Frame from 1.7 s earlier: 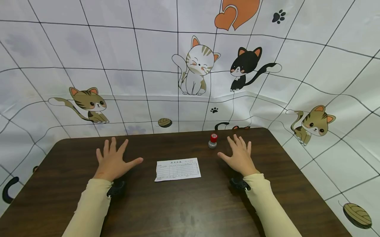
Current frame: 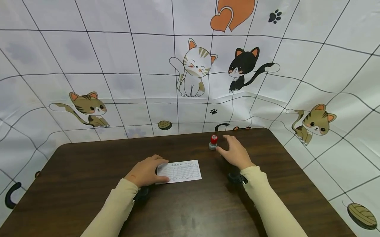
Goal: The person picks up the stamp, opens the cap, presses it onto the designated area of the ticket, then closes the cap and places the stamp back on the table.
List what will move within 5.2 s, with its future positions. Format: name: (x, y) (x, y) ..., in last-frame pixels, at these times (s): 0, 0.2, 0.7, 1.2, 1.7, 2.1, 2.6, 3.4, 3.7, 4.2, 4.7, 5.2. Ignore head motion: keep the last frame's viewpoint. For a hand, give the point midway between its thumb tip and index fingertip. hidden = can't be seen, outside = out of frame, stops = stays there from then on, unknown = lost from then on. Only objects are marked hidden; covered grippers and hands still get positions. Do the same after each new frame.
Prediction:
red and grey stamp: (214, 140) (214, 140) (213, 141) (213, 141) (211, 140) (208, 139) (200, 141) (191, 145) (190, 146) (187, 148) stops
translucent grey stamp cap: (213, 147) (213, 147) (211, 147) (211, 147) (206, 143) (201, 141) (192, 143) (183, 146) (182, 147) (178, 150) (176, 151) (175, 151)
left hand: (167, 170) (167, 170) (167, 171) (164, 173) (165, 172) (165, 173) (166, 173) (166, 172) (166, 173) (166, 173) (166, 167) (173, 151)
right hand: (218, 142) (216, 139) (210, 139) (210, 140) (208, 140) (205, 139) (197, 141) (190, 146) (189, 147) (186, 149) (184, 150) (183, 150)

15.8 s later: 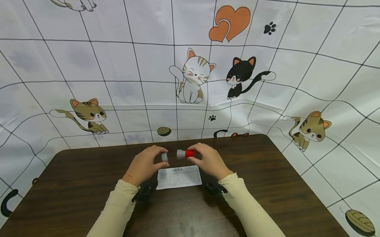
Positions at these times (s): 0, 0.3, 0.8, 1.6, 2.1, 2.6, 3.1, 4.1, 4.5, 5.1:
red and grey stamp: (186, 154) (187, 154) (188, 153) (189, 153) (189, 154) (190, 154) (191, 154) (192, 154) (192, 153) (194, 151)
translucent grey stamp cap: (164, 157) (164, 158) (163, 158) (161, 159) (156, 160) (147, 160) (141, 162) (136, 164) stops
left hand: (166, 158) (166, 159) (165, 159) (162, 160) (157, 160) (149, 161) (143, 162) (137, 165) (137, 164) (157, 161)
right hand: (186, 154) (188, 154) (189, 154) (189, 154) (190, 155) (190, 155) (191, 155) (192, 155) (192, 154) (194, 152)

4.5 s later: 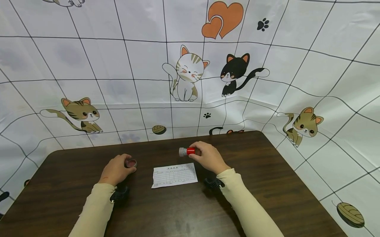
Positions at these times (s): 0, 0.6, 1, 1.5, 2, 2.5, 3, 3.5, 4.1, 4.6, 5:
red and grey stamp: (188, 151) (189, 149) (189, 149) (189, 149) (190, 148) (192, 148) (193, 148) (192, 150) (189, 156) (189, 159) (188, 161)
white paper ticket: (175, 175) (175, 175) (175, 175) (179, 170) (178, 167) stops
left hand: (132, 164) (152, 159) (161, 177) (165, 174) (164, 169) stops
right hand: (188, 152) (189, 150) (189, 150) (189, 150) (190, 150) (192, 149) (193, 149) (191, 149) (187, 154) (185, 158) (184, 159)

